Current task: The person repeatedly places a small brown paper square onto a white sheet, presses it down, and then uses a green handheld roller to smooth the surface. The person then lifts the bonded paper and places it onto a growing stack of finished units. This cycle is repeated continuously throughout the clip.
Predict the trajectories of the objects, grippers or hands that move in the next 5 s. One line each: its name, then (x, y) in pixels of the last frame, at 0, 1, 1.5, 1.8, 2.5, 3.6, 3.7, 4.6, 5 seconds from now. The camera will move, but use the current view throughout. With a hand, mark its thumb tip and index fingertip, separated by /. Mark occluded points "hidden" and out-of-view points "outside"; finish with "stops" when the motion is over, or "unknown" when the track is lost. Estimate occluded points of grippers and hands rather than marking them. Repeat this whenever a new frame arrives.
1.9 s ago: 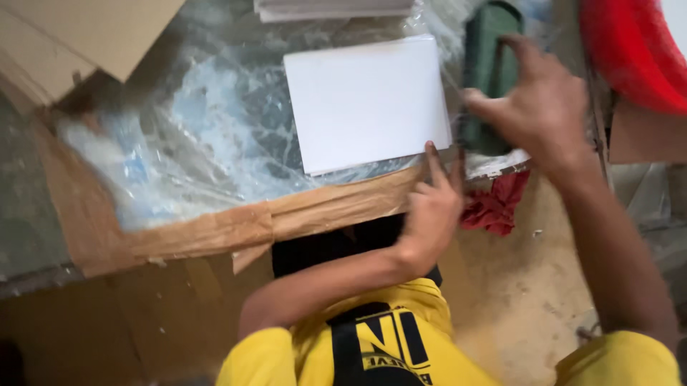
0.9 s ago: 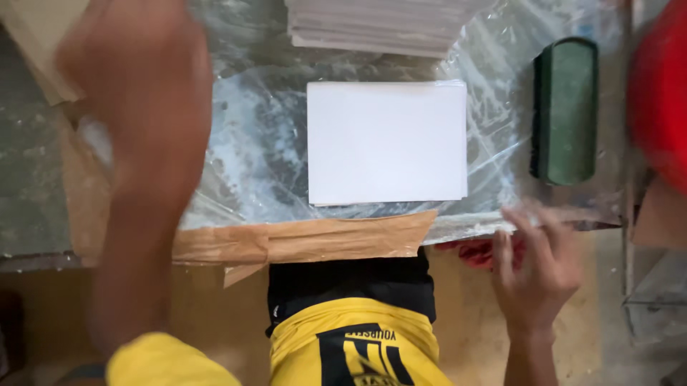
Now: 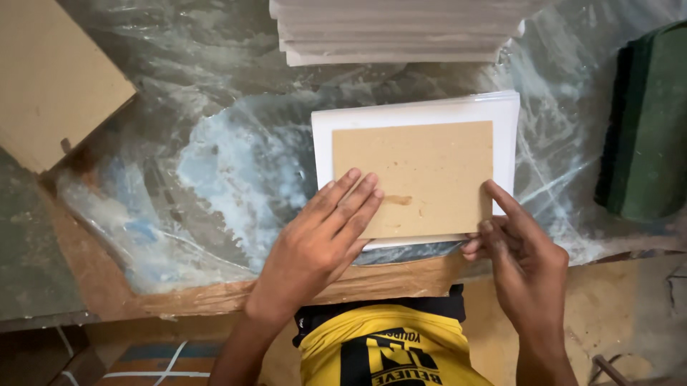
green handheld brush: (647, 123) (647, 123) (647, 123) (647, 123) (647, 123) (647, 123) (678, 116) outside outside
brown cardboard rectangle with a streak stain: (413, 180) (423, 170) (428, 153) (427, 154) (440, 158) outside stops
white paper sheet: (414, 169) (414, 169) (414, 169) (432, 159) (448, 162) outside stops
left hand: (368, 242)/(380, 192) (382, 183)/(366, 137) (378, 153)/(345, 115) (363, 141)/(338, 129) (402, 221)/(369, 149) (362, 176)/(372, 104) (363, 210)/(372, 136) (371, 213)/(383, 135) (369, 211)/(380, 136)
right hand: (484, 227)/(493, 185) (482, 192)/(493, 175) (452, 201)/(466, 172) (451, 201)/(466, 172) (465, 216)/(485, 189) (656, 207)/outside (641, 167)/outside outside outside

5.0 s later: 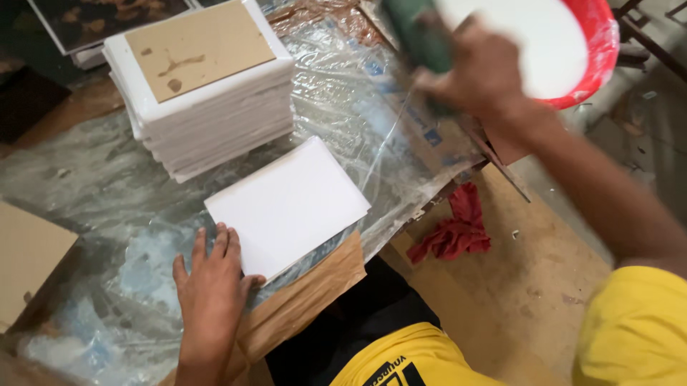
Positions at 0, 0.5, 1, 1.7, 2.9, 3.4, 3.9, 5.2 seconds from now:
green handheld brush: (421, 45) (345, 125) (377, 104) (239, 205) (368, 126) (385, 118) stops
brown cardboard rectangle with blotchy stains: (27, 257) (27, 257) (27, 257) (27, 257) (27, 257) (27, 257) (27, 257) (290, 219)
right hand: (422, 78)/(430, 26) (348, 150)/(340, 114) (374, 130)/(372, 97) (257, 240)/(248, 193) (352, 163)/(352, 136) (337, 216)/(322, 204) (334, 220)/(327, 210) (335, 211)/(321, 186)

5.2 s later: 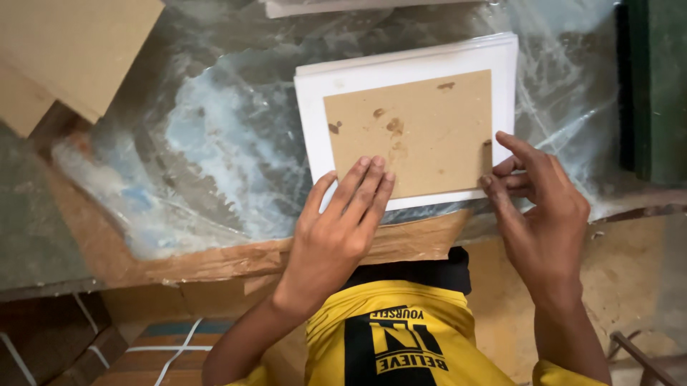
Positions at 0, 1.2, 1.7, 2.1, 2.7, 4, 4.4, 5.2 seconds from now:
brown cardboard rectangle with blotchy stains: (409, 137) (419, 134) (420, 123) (416, 118) (418, 124) outside hidden outside
white paper sheet: (408, 129) (408, 129) (408, 129) (419, 112) (421, 120) outside hidden outside
left hand: (367, 212)/(385, 173) (342, 153)/(311, 113) (327, 115)/(309, 103) (332, 93)/(309, 94) (326, 84)/(311, 85) (421, 6)/outside unknown
right hand: (487, 179)/(500, 135) (425, 173)/(428, 147) (425, 165)/(428, 139) (421, 164)/(427, 136) (424, 167)/(429, 139) (618, 265)/(663, 246) (614, 248)/(655, 210) (665, 150)/(666, 112)

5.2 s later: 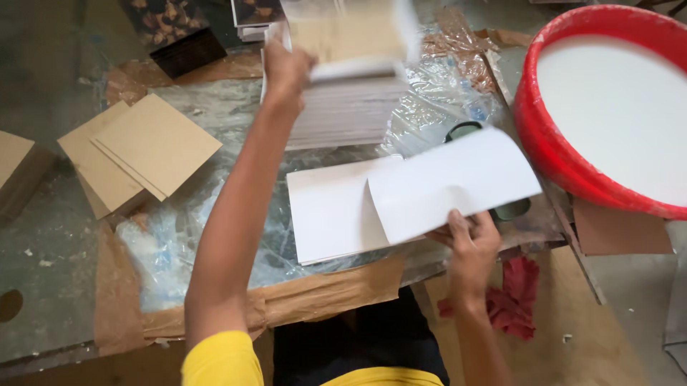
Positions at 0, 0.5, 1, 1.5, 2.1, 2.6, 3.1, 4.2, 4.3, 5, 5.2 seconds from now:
green handheld brush: (488, 172) (488, 172) (488, 172) (488, 172) (488, 172) (488, 172) (488, 172) (440, 183) (395, 190) (455, 169) (465, 169)
brown cardboard rectangle with blotchy stains: (346, 34) (354, 66) hidden hidden hidden hidden hidden hidden hidden hidden hidden
white paper sheet: (346, 41) (352, 73) hidden hidden hidden hidden hidden hidden hidden hidden hidden
white paper sheet: (453, 186) (456, 185) (351, 213) (345, 215) stops
left hand: (311, 53)/(289, 13) (339, 172)/(291, 133) (298, 231)/(273, 199) (295, 223)/(276, 193) (293, 228)/(284, 197) (293, 235)/(283, 209) (296, 242)/(285, 214) (424, 262)/(415, 231) (452, 269)/(426, 246) unknown
right hand: (455, 210)/(451, 196) (440, 220)/(454, 205) (396, 232)/(403, 216) (393, 234)/(400, 206) (400, 219)/(406, 204) (389, 232)/(395, 212) (428, 207)/(440, 190) (412, 198)/(436, 150) (370, 218)/(395, 163) (425, 195)/(441, 170) (431, 231)/(437, 210)

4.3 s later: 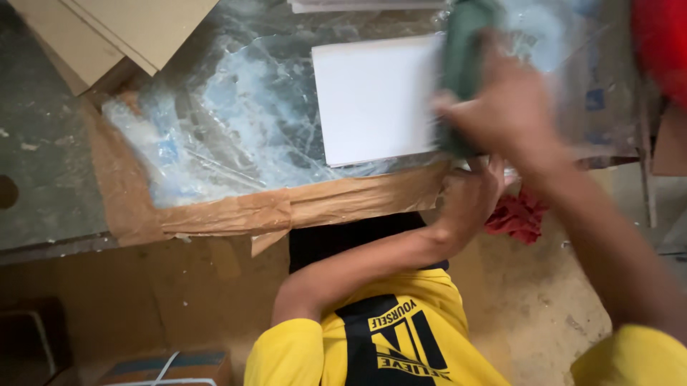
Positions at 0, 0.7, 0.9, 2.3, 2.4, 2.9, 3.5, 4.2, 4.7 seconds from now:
green handheld brush: (465, 75) (540, 55) (560, 46) stops
brown cardboard rectangle with dots and a wavy stain: (150, 21) (150, 21) hidden (363, 112) (395, 109) (396, 93) (388, 86) (391, 80) (399, 84)
right hand: (438, 108)/(487, 36) (511, 86)/(543, 53) (512, 132)/(531, 106) (484, 102)/(473, 74) (452, 116)/(463, 76) (454, 96)/(464, 65) (438, 106)/(451, 67) (445, 97)/(451, 69) (397, 114)/(405, 78)

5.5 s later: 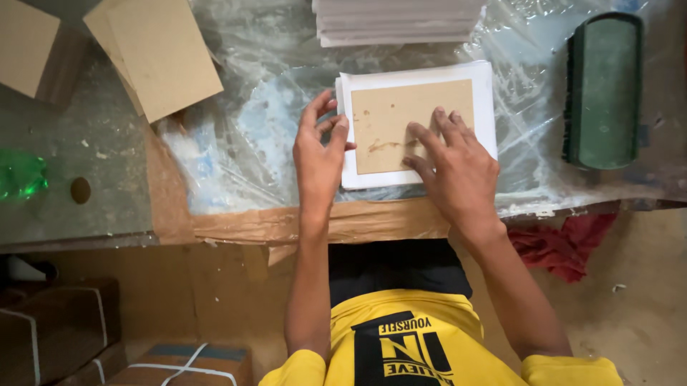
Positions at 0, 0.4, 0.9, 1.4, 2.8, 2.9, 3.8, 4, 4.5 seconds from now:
brown cardboard rectangle with dots and a wavy stain: (413, 127) (412, 126) (413, 125) (413, 121) (410, 108) (410, 106) (423, 107) (408, 112) (418, 110)
white paper sheet: (416, 125) (416, 125) (416, 125) (416, 125) (412, 108) (414, 107) (429, 100) (413, 105) (420, 103)
left hand: (346, 123)/(332, 95) (345, 163)/(340, 133) (333, 189)/(344, 181) (335, 183)/(344, 176) (352, 136)/(308, 103) (348, 134)/(321, 106) (384, 138)/(362, 89) (376, 143)/(350, 97) (385, 142)/(358, 100)
right hand: (408, 160)/(415, 128) (406, 162)/(414, 129) (406, 161)/(413, 127) (409, 155)/(415, 123) (415, 145)/(421, 112) (415, 146)/(422, 112) (421, 144)/(435, 109) (411, 150)/(425, 116) (419, 148)/(434, 115)

